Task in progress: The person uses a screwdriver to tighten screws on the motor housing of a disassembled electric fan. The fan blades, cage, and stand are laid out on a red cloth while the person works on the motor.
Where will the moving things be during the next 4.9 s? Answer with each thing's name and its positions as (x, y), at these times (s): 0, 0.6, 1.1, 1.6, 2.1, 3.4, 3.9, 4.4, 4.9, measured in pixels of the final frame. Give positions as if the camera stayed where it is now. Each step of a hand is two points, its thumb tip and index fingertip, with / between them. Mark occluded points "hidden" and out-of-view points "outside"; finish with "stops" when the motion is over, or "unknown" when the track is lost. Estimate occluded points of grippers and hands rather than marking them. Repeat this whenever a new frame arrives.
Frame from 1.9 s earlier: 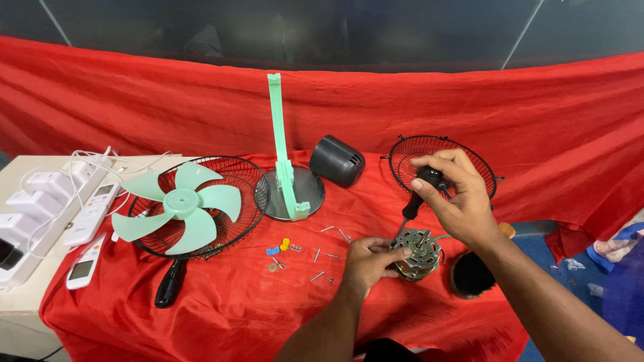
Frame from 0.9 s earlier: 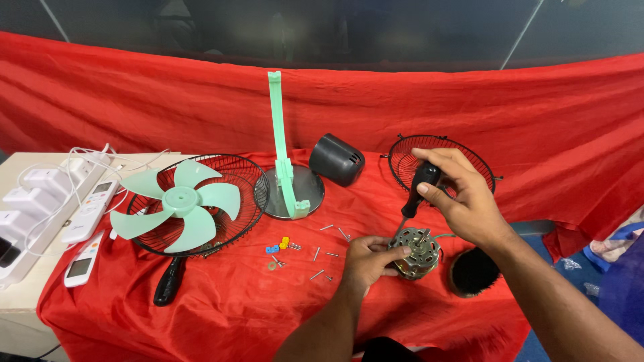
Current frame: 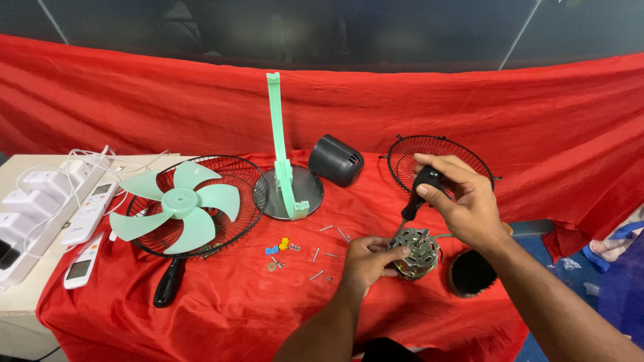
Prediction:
right hand: (419, 190)/(416, 158) (423, 190)/(411, 161) (410, 193)/(412, 167) (420, 192)/(414, 157) (411, 194)/(416, 170) (409, 202)/(408, 180) (422, 191)/(412, 168) (415, 195)/(418, 174) (422, 190)/(412, 165)

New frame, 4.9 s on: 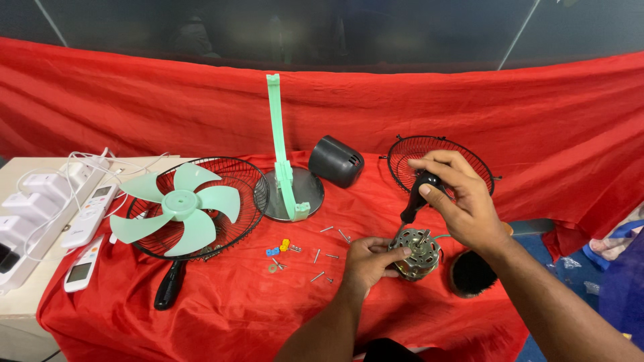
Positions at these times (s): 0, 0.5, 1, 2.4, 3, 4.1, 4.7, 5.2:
right hand: (423, 190)/(413, 165) (420, 190)/(415, 165) (409, 193)/(417, 175) (416, 201)/(409, 165) (420, 199)/(408, 168) (412, 193)/(412, 172) (412, 199)/(403, 164) (415, 198)/(407, 171)

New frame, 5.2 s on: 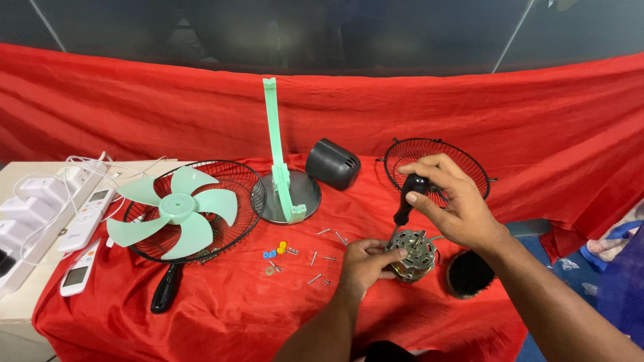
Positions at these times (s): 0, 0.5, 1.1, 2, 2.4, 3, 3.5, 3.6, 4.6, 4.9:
right hand: (410, 199)/(402, 172) (401, 204)/(402, 177) (410, 201)/(400, 171) (413, 189)/(403, 166) (417, 185)/(409, 165) (412, 194)/(411, 166) (425, 190)/(416, 161) (424, 189)/(415, 161) (425, 194)/(420, 169) (429, 199)/(422, 171)

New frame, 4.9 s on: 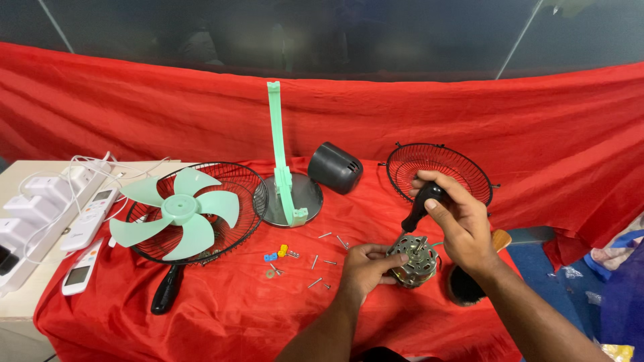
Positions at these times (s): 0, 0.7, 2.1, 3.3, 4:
right hand: (429, 204)/(422, 176) (417, 203)/(418, 178) (407, 205)/(416, 177) (418, 203)/(416, 166) (411, 203)/(415, 177)

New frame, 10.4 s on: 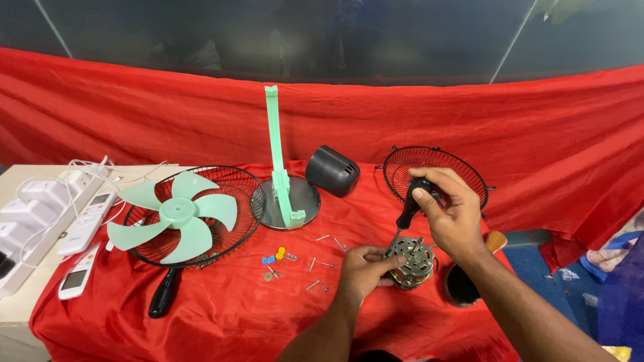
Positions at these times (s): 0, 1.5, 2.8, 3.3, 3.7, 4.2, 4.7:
right hand: (416, 191)/(414, 173) (406, 197)/(411, 176) (420, 194)/(411, 171) (410, 194)/(408, 176) (400, 198)/(406, 181) (411, 195)/(405, 172) (416, 190)/(407, 170)

